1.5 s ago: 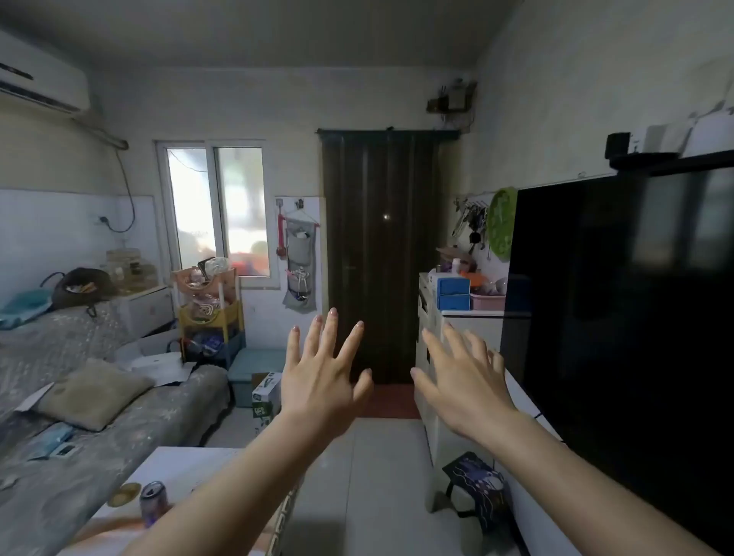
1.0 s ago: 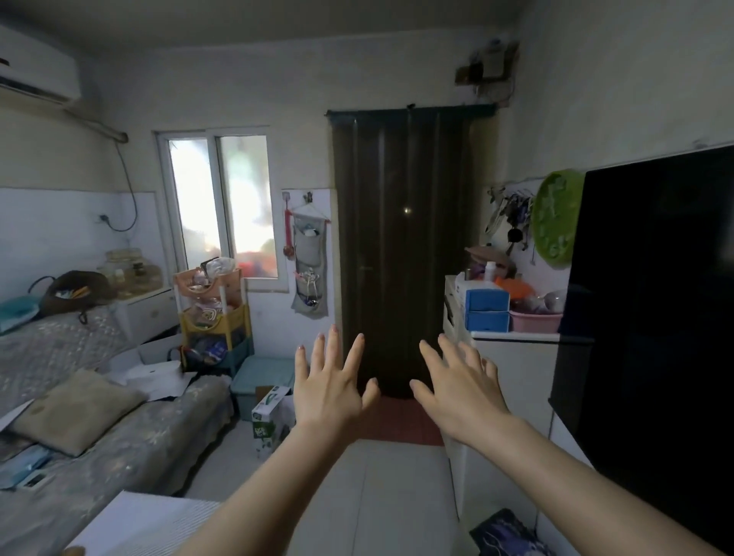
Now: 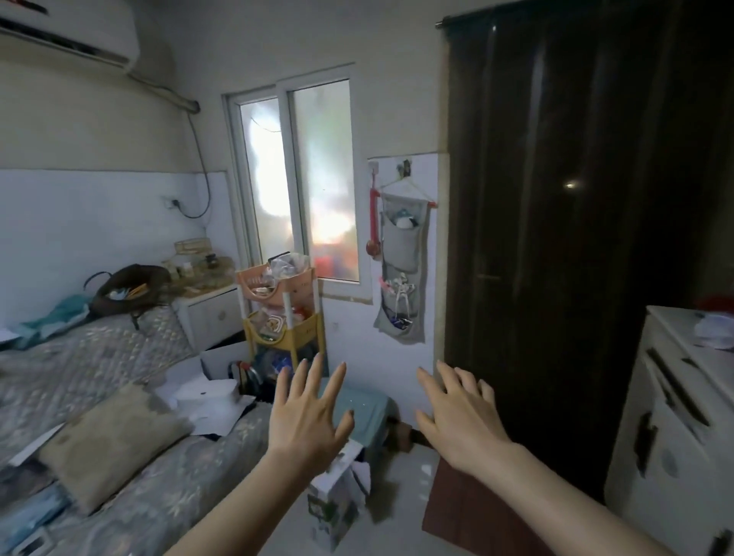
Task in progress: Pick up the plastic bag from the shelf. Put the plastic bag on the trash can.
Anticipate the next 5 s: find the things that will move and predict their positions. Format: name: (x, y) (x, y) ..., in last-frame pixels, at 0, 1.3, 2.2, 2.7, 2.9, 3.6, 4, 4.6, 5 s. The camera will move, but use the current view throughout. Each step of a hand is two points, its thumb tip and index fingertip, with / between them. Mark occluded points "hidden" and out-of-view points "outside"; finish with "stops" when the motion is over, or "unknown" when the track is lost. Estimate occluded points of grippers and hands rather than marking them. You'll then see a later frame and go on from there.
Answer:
clear plastic bag: (287, 267) (287, 267) (287, 267) (281, 267) (281, 256) (318, 259) (351, 284) (410, 396) (468, 530)
left hand: (357, 402)/(344, 351) (254, 270)/(248, 260) (281, 260)/(271, 254) (275, 260)/(271, 254) (274, 249)/(271, 242) (314, 244)/(324, 234) (359, 258)/(359, 261) (420, 354)/(423, 347) (490, 456)/(522, 476)
right hand: (414, 401)/(419, 360) (269, 264)/(273, 256) (285, 258)/(288, 247) (288, 256)/(290, 254) (287, 246)/(289, 244) (323, 239)/(326, 239) (346, 245)/(357, 244) (401, 354)/(398, 355) (522, 452)/(528, 455)

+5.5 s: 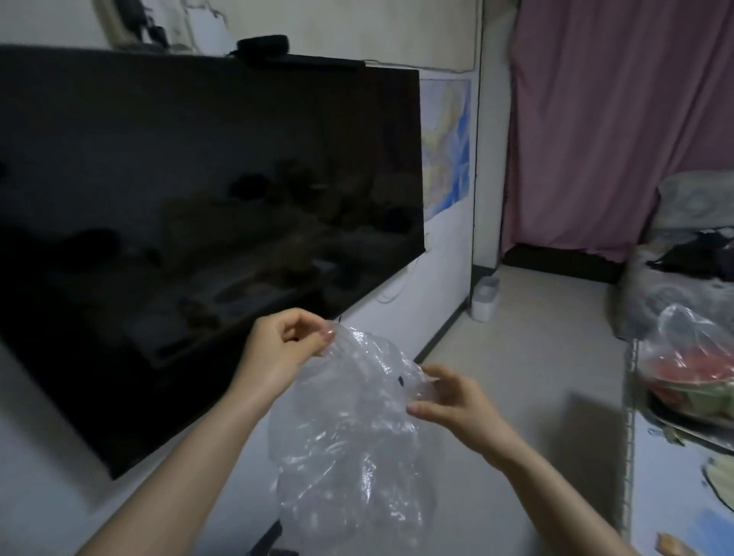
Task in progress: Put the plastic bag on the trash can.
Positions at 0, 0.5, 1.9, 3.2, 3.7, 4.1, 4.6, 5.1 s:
clear plastic bag: (353, 436) (433, 288) (531, 195) (550, 167) (550, 158) (528, 157) (505, 158) (517, 155)
left hand: (333, 336)/(333, 334) (412, 251)/(416, 227) (524, 156)/(523, 158) (535, 147)/(538, 140) (522, 146)/(525, 141) (522, 141)/(520, 140) (494, 148)/(494, 149) (516, 137)/(508, 140)
right hand: (403, 410)/(408, 373) (445, 227)/(450, 226) (556, 186)/(561, 183) (551, 148)/(552, 148) (547, 137)/(548, 137) (524, 128)/(524, 131) (511, 140)/(512, 139) (507, 139)/(509, 140)

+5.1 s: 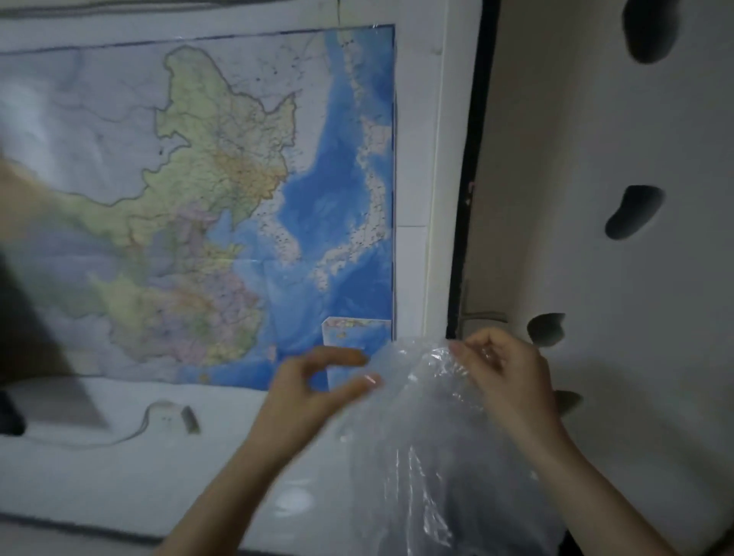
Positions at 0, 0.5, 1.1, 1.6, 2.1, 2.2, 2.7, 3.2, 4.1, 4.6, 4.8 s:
clear plastic bag: (442, 459) (429, 484) (324, 505) (343, 489) (371, 495) (375, 490) (359, 517) (339, 475) (296, 506) (318, 519) outside
left hand: (379, 382)/(368, 356) (399, 401)/(385, 383) (322, 396)/(321, 385) (264, 470)/(250, 367) (276, 489)/(272, 481) (273, 480)/(270, 475) (357, 419)/(351, 402) (286, 388)/(291, 381) (219, 421)/(208, 434) (239, 426)/(214, 372) (347, 462)/(345, 372)
right hand: (450, 345)/(460, 357) (417, 362)/(425, 366) (318, 394)/(318, 371) (346, 344)/(356, 360) (395, 333)/(404, 348) (396, 334)/(414, 351) (323, 373)/(338, 371) (397, 456)/(389, 411) (417, 402)/(419, 405) (418, 379)/(415, 381) (352, 383)/(350, 383)

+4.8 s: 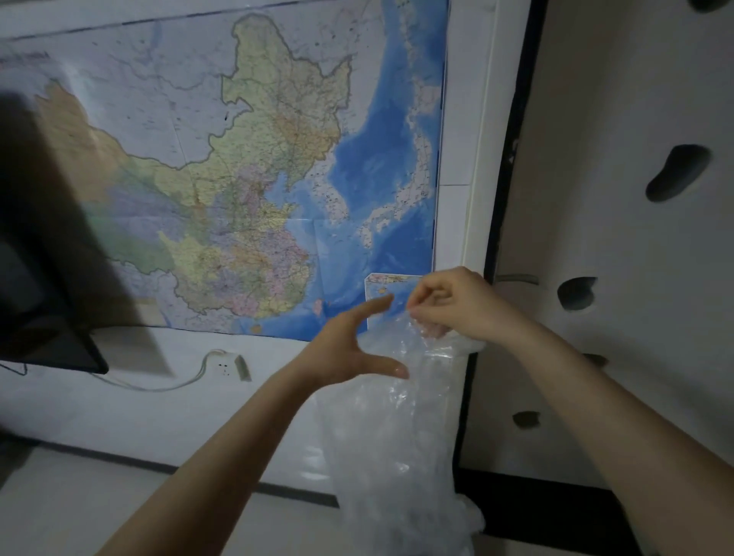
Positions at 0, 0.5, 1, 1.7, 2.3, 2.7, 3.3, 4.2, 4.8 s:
clear plastic bag: (396, 441) (418, 379) (421, 397) (444, 421) (455, 417) (436, 424) (406, 446) (413, 484) (429, 482)
left hand: (408, 372)/(400, 306) (361, 306)/(360, 312) (358, 300)/(328, 257) (368, 314)/(379, 329) (368, 310)/(365, 324) (382, 326)/(379, 339) (341, 398)/(329, 344) (351, 465)/(351, 453) (402, 464)/(401, 455)
right hand: (409, 312)/(409, 311) (488, 443)/(490, 381) (458, 371)/(473, 358) (486, 376)/(491, 377) (504, 388)/(511, 378) (499, 425)/(504, 379) (431, 396)/(452, 404) (447, 451)/(455, 457) (459, 473)/(465, 484)

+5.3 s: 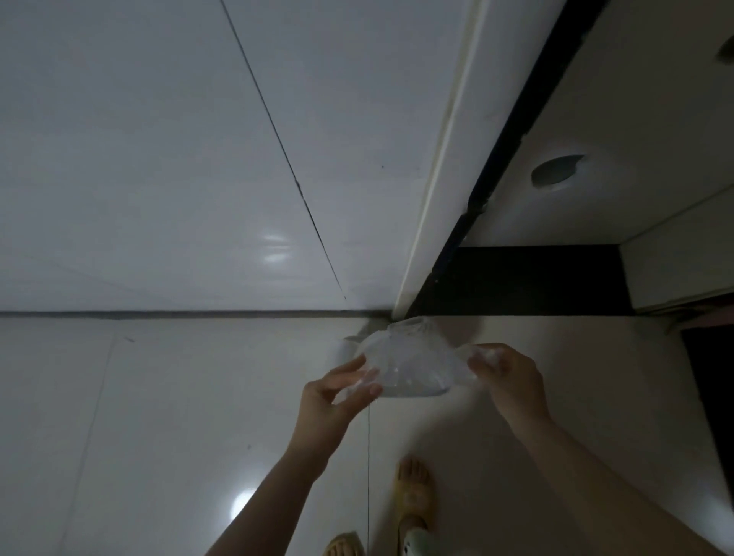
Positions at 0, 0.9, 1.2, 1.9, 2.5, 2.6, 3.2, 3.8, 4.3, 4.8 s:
clear plastic bag: (413, 360) (385, 373) (394, 372) (395, 376) (389, 370) (390, 365) (385, 371) (383, 369) (379, 369) (385, 361)
left hand: (384, 394)/(382, 373) (362, 367)/(346, 330) (380, 362)/(370, 332) (368, 402)/(362, 341) (362, 364)/(348, 318) (362, 339)/(335, 303) (334, 365)/(331, 361) (358, 340)/(331, 303) (316, 337)/(316, 345) (324, 344)/(321, 352)
right hand: (471, 357)/(472, 355) (425, 356)/(424, 337) (439, 358)/(443, 360) (425, 394)/(439, 351) (426, 367)/(443, 344) (434, 363)/(444, 351) (441, 363)/(446, 357) (364, 347)/(372, 320) (362, 331)/(367, 330) (363, 330)/(372, 334)

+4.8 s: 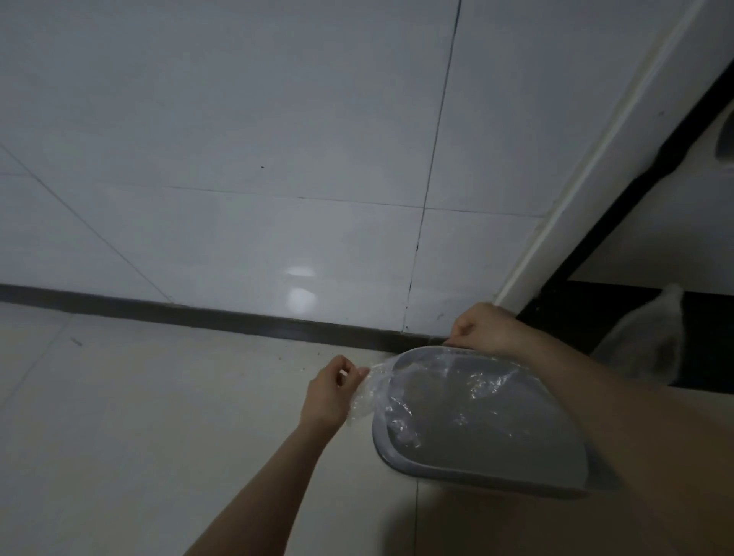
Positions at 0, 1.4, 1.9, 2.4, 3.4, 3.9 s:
clear plastic bag: (476, 407) (506, 406) (498, 412) (513, 411) (530, 429) (507, 427)
left hand: (364, 366)/(356, 381) (499, 327)/(495, 335) (484, 319)/(482, 323) (584, 434)/(582, 421) (498, 450)/(505, 411) (398, 412)/(413, 366)
right hand: (437, 344)/(455, 352) (608, 364)/(616, 379) (633, 369)/(618, 381) (641, 453)/(645, 447) (591, 524)/(616, 486) (496, 479)/(499, 481)

